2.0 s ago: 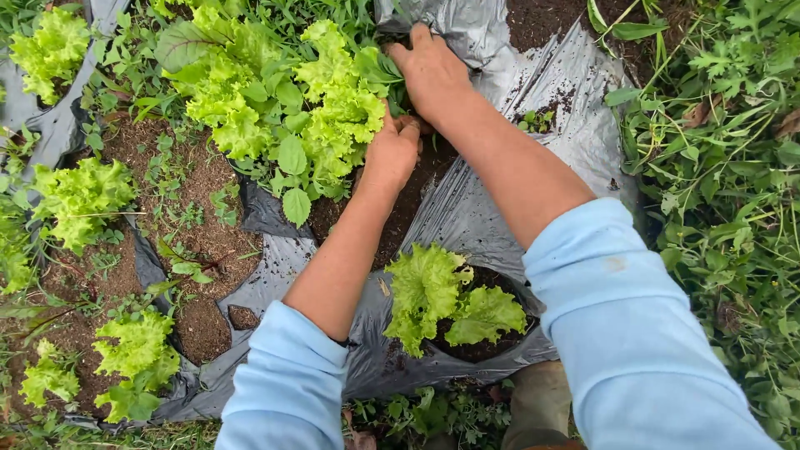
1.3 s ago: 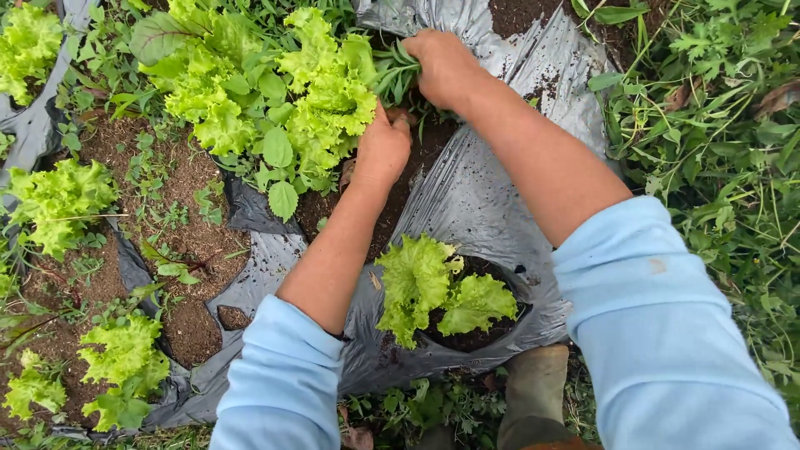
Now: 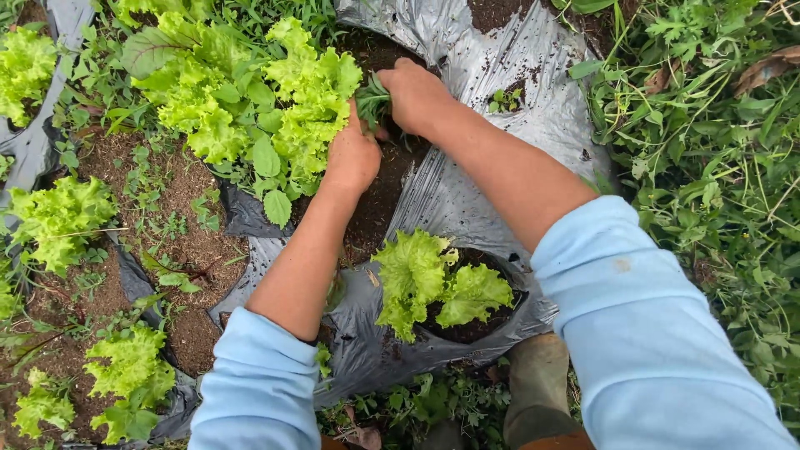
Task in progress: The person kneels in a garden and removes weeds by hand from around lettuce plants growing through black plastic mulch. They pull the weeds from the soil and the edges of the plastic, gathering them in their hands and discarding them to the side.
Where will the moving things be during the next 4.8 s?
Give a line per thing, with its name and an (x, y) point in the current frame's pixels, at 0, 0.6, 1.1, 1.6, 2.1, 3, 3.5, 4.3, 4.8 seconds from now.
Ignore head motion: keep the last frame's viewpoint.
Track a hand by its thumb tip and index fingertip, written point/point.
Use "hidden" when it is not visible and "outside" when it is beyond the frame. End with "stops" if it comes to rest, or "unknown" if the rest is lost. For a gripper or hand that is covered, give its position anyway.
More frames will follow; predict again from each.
narrow-leaved weed clump: (372, 100) (409, 23) (488, 85) (530, 37) hidden hidden hidden hidden hidden
broad-leaved weed bunch: (265, 155) (265, 155) (265, 155) (265, 155) (265, 155) (292, 144) (273, 155) (278, 124) (238, 161)
left hand: (369, 133)/(349, 88) (347, 145)/(352, 86) (452, 155)/(434, 119) (387, 221)/(390, 196) (284, 240)/(287, 231) (309, 163)/(307, 157) (303, 189)/(284, 173) (302, 170)/(274, 145) (260, 175)/(266, 167)
right hand: (390, 108)/(385, 84) (389, 57)/(392, 23) (508, 106)/(511, 90) (511, 81)/(523, 59) outside (346, 153)/(347, 150) (386, 150)/(393, 151) (393, 152)/(400, 152) (383, 143)/(383, 137)

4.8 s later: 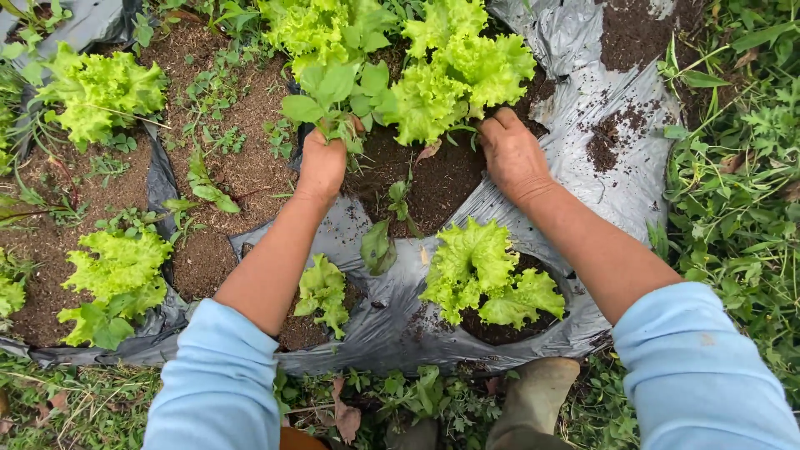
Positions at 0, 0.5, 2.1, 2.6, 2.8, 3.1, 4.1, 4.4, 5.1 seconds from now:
broad-leaved weed bunch: (332, 100) (264, 130) (280, 133) stops
small leafy weed bunch: (390, 106) (369, 109) (360, 77) (301, 98) (325, 67) (287, 72) (360, 94) (400, 19) (383, 97)
left hand: (352, 122)/(359, 116) (287, 150)/(287, 139) (307, 157)/(311, 150) (312, 153)/(311, 145) (304, 159)/(305, 149) (306, 158)/(310, 153) (310, 158)/(310, 149) (301, 162)/(306, 154) (303, 151)/(307, 145)
right hand: (478, 134)/(482, 129) (386, 145)/(390, 118) (398, 100)/(386, 97) (327, 116)/(328, 112) (338, 78)/(345, 77) (327, 64)/(319, 82) (384, 108)/(382, 87) (430, 76)/(414, 39) (427, 119)/(408, 106)

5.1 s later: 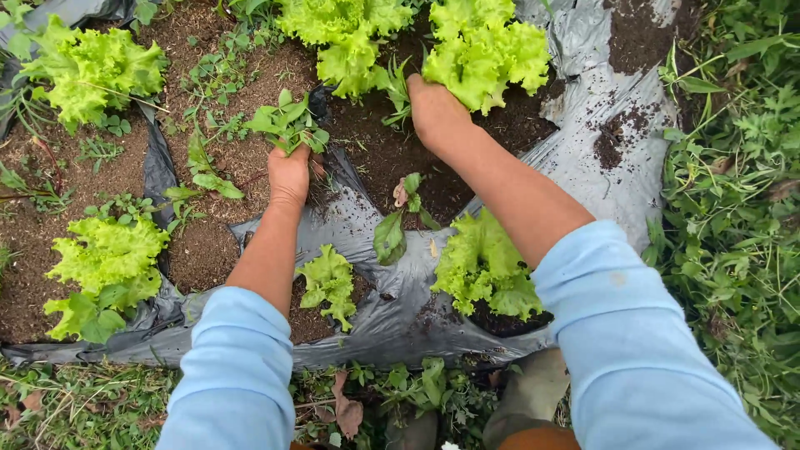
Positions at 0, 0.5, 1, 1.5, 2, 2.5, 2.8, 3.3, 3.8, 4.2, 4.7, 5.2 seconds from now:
broad-leaved weed bunch: (289, 126) (375, 140) (377, 70) (359, 105) (268, 115) (296, 109) (216, 87) (305, 97) (195, 92) (384, 136) (363, 158) (369, 130)
small leafy weed bunch: (396, 93) (396, 132) (461, 137) (464, 129) (393, 117) (407, 129) (404, 127) (408, 125) (414, 119) (425, 137) (427, 172) (472, 130)
left hand: (309, 145)/(313, 138) (352, 154)/(357, 133) (366, 113)/(371, 97) (358, 139)/(363, 128) (289, 142)/(292, 133) (323, 138)/(288, 126) (260, 114)/(258, 106) (290, 129)/(281, 118) (232, 128)/(229, 119) (378, 158)/(373, 148) (360, 187)/(356, 174) (353, 162)/(355, 150)
right hand: (437, 116)/(418, 102) (425, 142)/(412, 134) (480, 146)/(467, 121) (482, 148)/(468, 127) (423, 134)/(418, 129) (434, 136)/(433, 126) (433, 138)/(430, 126) (433, 142)/(431, 119) (436, 143)/(428, 126) (447, 151)/(436, 128) (460, 189)/(450, 175) (501, 129)/(493, 125)

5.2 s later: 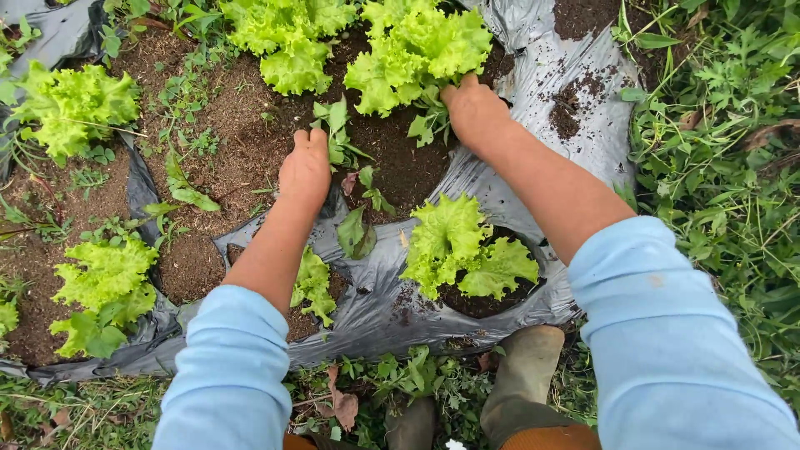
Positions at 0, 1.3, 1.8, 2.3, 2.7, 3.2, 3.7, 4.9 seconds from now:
broad-leaved weed bunch: (335, 131) (425, 137) (679, 26) (770, 122) stops
small leafy weed bunch: (430, 117) (441, 116) (707, 31) outside stops
left hand: (317, 164)/(317, 151) (409, 147)/(420, 134) (626, 44)/(651, 25) (796, 239)/outside (721, 173)/(716, 155) (347, 151)/(333, 107) (299, 178)/(301, 149) (303, 168)/(303, 135)
right hand: (456, 112)/(450, 110) (460, 130)/(460, 114) (782, 46)/outside outside (787, 171)/outside (507, 143)/(537, 103) (500, 141)/(531, 96) (502, 130)/(531, 94)

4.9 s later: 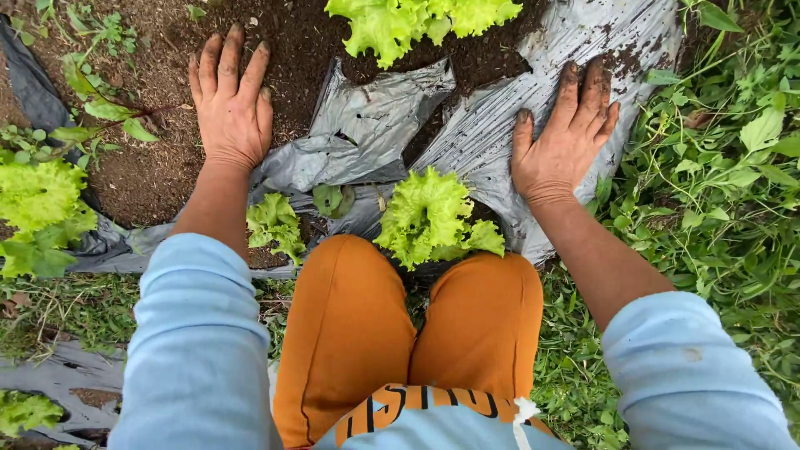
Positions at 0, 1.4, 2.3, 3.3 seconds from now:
left hand: (267, 97)/(265, 49) outside outside outside
right hand: (524, 113)/(571, 68) (528, 118)/(579, 71) outside outside

